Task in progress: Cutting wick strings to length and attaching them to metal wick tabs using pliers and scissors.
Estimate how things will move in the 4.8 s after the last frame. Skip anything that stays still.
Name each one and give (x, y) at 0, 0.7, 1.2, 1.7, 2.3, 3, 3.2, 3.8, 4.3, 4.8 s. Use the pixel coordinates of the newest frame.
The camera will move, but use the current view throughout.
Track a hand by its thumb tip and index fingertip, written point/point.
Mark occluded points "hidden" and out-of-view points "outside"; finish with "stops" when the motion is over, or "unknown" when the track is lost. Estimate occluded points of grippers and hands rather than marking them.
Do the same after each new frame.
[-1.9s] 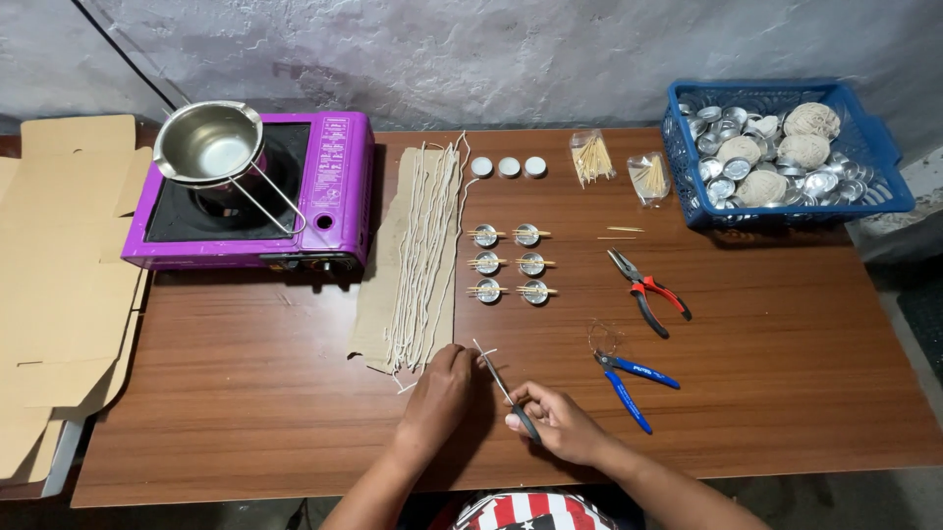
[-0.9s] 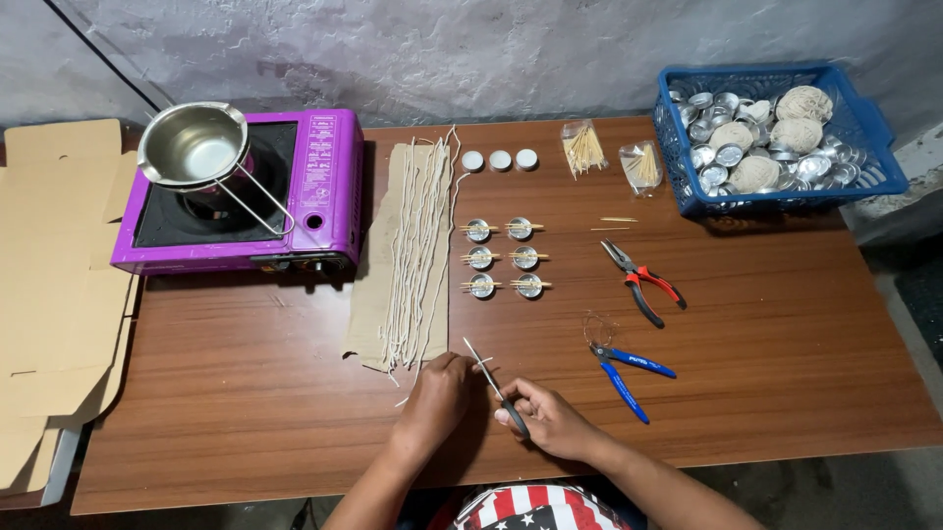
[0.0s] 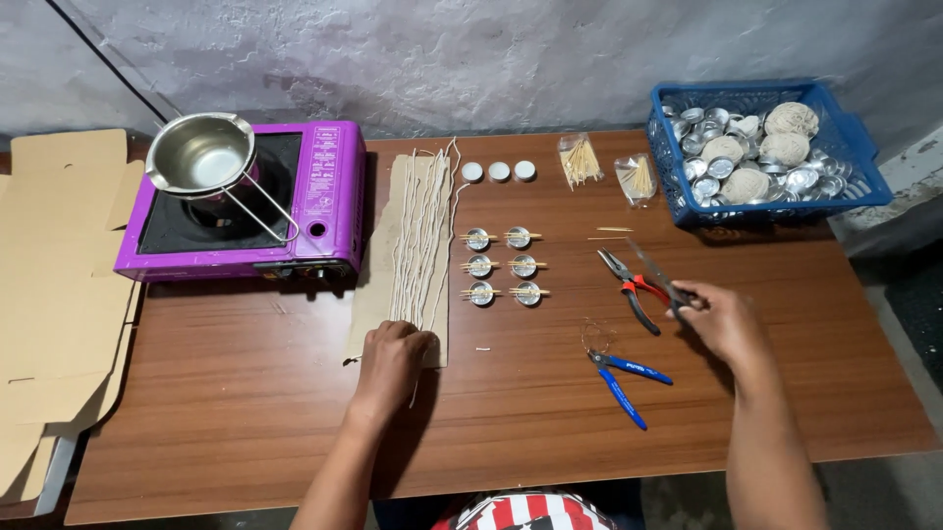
black-handled scissors: (663, 283) (697, 279) (687, 273) stops
white wick string: (358, 359) (368, 355) (363, 356) (365, 353) (366, 353) (365, 354) (364, 354) (364, 355) (364, 354) (382, 351)
pair of wooden toothpicks: (614, 228) (614, 228) (614, 228) (614, 228) (614, 228) (611, 218) (611, 216) (607, 216) (610, 221) (586, 249)
left hand: (425, 344)/(430, 342) (440, 317)/(440, 312) (441, 323)/(438, 320) (443, 324)/(439, 323) (443, 325)/(441, 323) (440, 321)/(438, 319) (440, 321)/(438, 319) (438, 321)/(437, 319) (440, 321)/(437, 319) (484, 328)/(485, 318)
right hand: (682, 318)/(675, 287) (704, 303)/(700, 283) (602, 218)/(595, 200) (593, 213)/(592, 183) (626, 224)/(623, 222) (628, 234)/(635, 241) (625, 226)/(628, 230) (614, 217)/(613, 216) (617, 220)/(619, 222) (594, 267)/(591, 256)

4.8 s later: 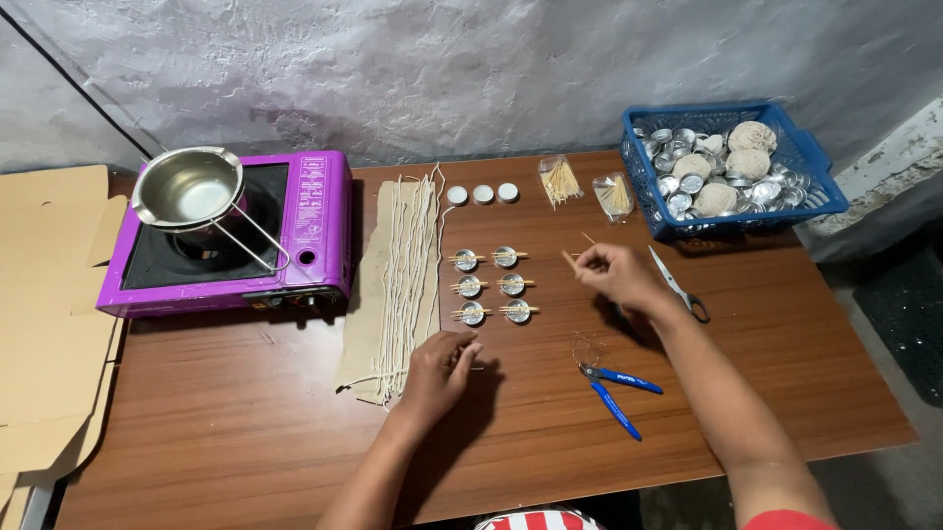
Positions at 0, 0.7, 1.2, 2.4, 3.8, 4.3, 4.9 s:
pair of wooden toothpicks: (573, 264) (476, 344) (472, 343) (480, 350) (500, 365) stops
fuller clear bag of toothpicks: (558, 180) (556, 180) (568, 198) (575, 212) stops
left hand: (479, 346)/(479, 336) (476, 341)/(477, 337) (471, 341)/(461, 321) (482, 344)/(470, 320) (491, 352)/(483, 338) (499, 359)/(489, 342) (495, 359)/(484, 337)
right hand: (581, 281)/(578, 271) (545, 215)/(556, 180) (554, 232)/(561, 213) (578, 312)/(573, 303) (518, 379)/(508, 370) stops

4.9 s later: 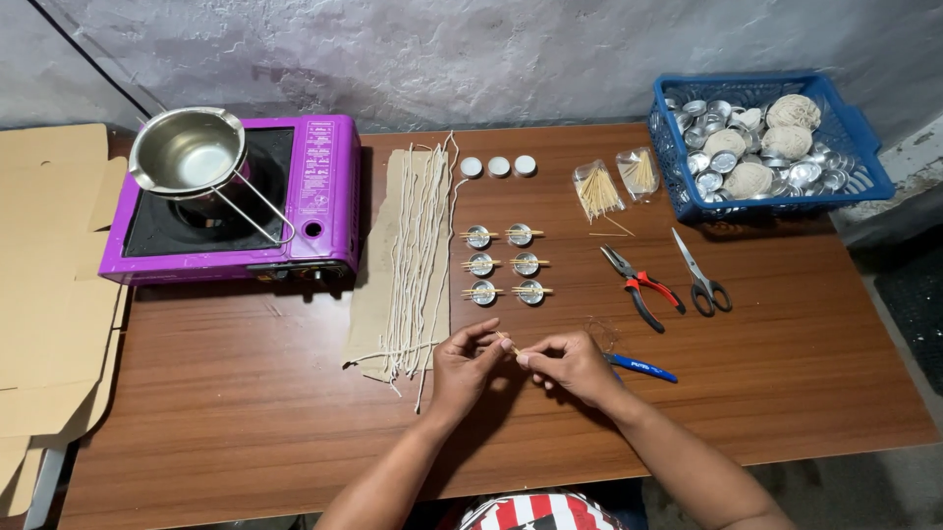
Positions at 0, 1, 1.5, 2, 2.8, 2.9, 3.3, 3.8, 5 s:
blue-handled wire cutters: (629, 365) (629, 365) (628, 370) (664, 325) (678, 316) stops
pair of wooden toothpicks: (513, 349) (521, 370) (496, 340) (488, 330) (492, 327) (492, 327) (496, 330) (510, 338) (519, 347)
tangle of thin wire: (601, 328) (601, 328) (601, 328) (601, 328) (605, 332) (607, 333) (603, 338) (536, 369) (536, 376)
left hand: (507, 341)/(496, 318) (508, 369)/(509, 366) (489, 344)/(491, 343) (481, 336)/(482, 334) (485, 335)/(485, 333) (486, 334)/(486, 331) (490, 337)/(490, 336) (505, 345)/(504, 343) (511, 351)/(513, 349)
right hand: (523, 365)/(517, 351) (527, 373)/(537, 379) (645, 369)/(643, 356) (686, 334)/(683, 316) (621, 339)/(617, 332) (620, 341)/(618, 334) (596, 320)/(588, 319) (523, 351)/(521, 348) (519, 363)/(518, 359)

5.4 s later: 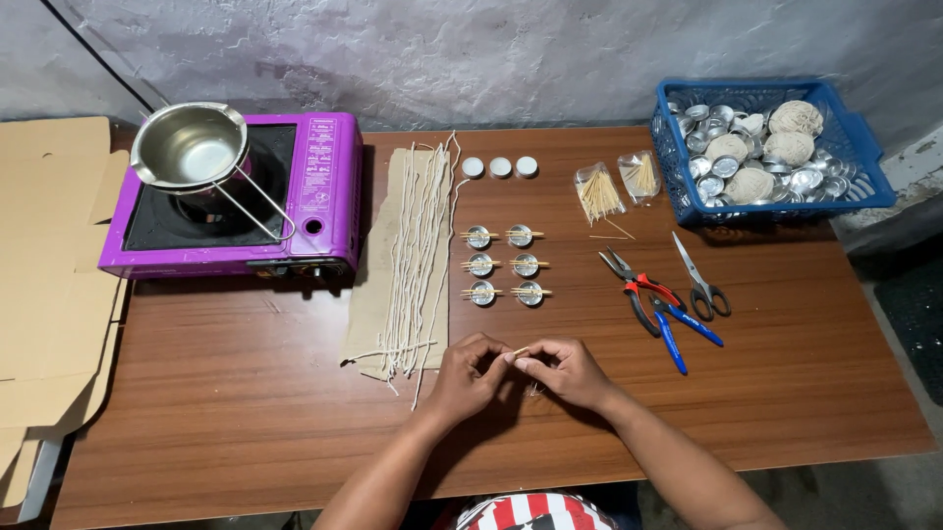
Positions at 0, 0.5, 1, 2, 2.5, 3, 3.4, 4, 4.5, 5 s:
pair of wooden toothpicks: (517, 352) (517, 353) (525, 374) (529, 369) (528, 364) (528, 375) (518, 368) (516, 348) (521, 374) (522, 375)
left hand: (511, 357)/(512, 355) (507, 360)/(510, 361) (515, 381)/(516, 383) (518, 375)/(517, 369) (517, 365)/(518, 361) (519, 374)/(518, 375) (518, 372)/(512, 370) (506, 350)/(513, 350) (512, 372)/(509, 374) (503, 378)/(504, 377)

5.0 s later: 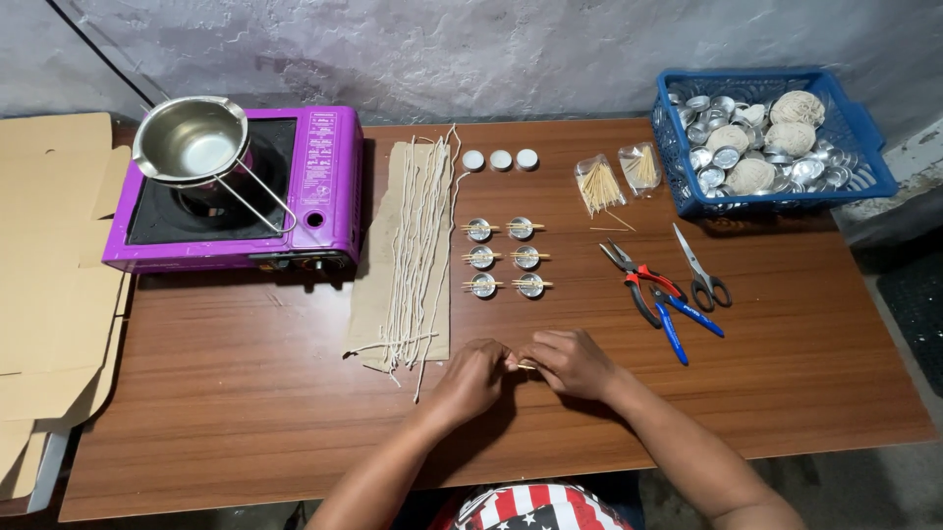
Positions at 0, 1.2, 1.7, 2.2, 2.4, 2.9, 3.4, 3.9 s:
pair of wooden toothpicks: (523, 367) (520, 346) (516, 367) (513, 350) (515, 341) stops
tangle of thin wire: (530, 375) (524, 372) (547, 388) (524, 378) (515, 375) (545, 373) stops
left hand: (504, 370)/(505, 369) (513, 345)/(519, 347) (501, 374)/(504, 368) (502, 358)/(502, 354) (502, 349)/(503, 344) (511, 340)/(515, 340) stops
right hand: (527, 359)/(528, 358) (523, 352)/(522, 349) (523, 359)/(526, 360) (519, 359)/(520, 357) (516, 356)/(517, 355) (532, 342)/(529, 327) (532, 338)/(526, 334) (530, 341)/(524, 338)

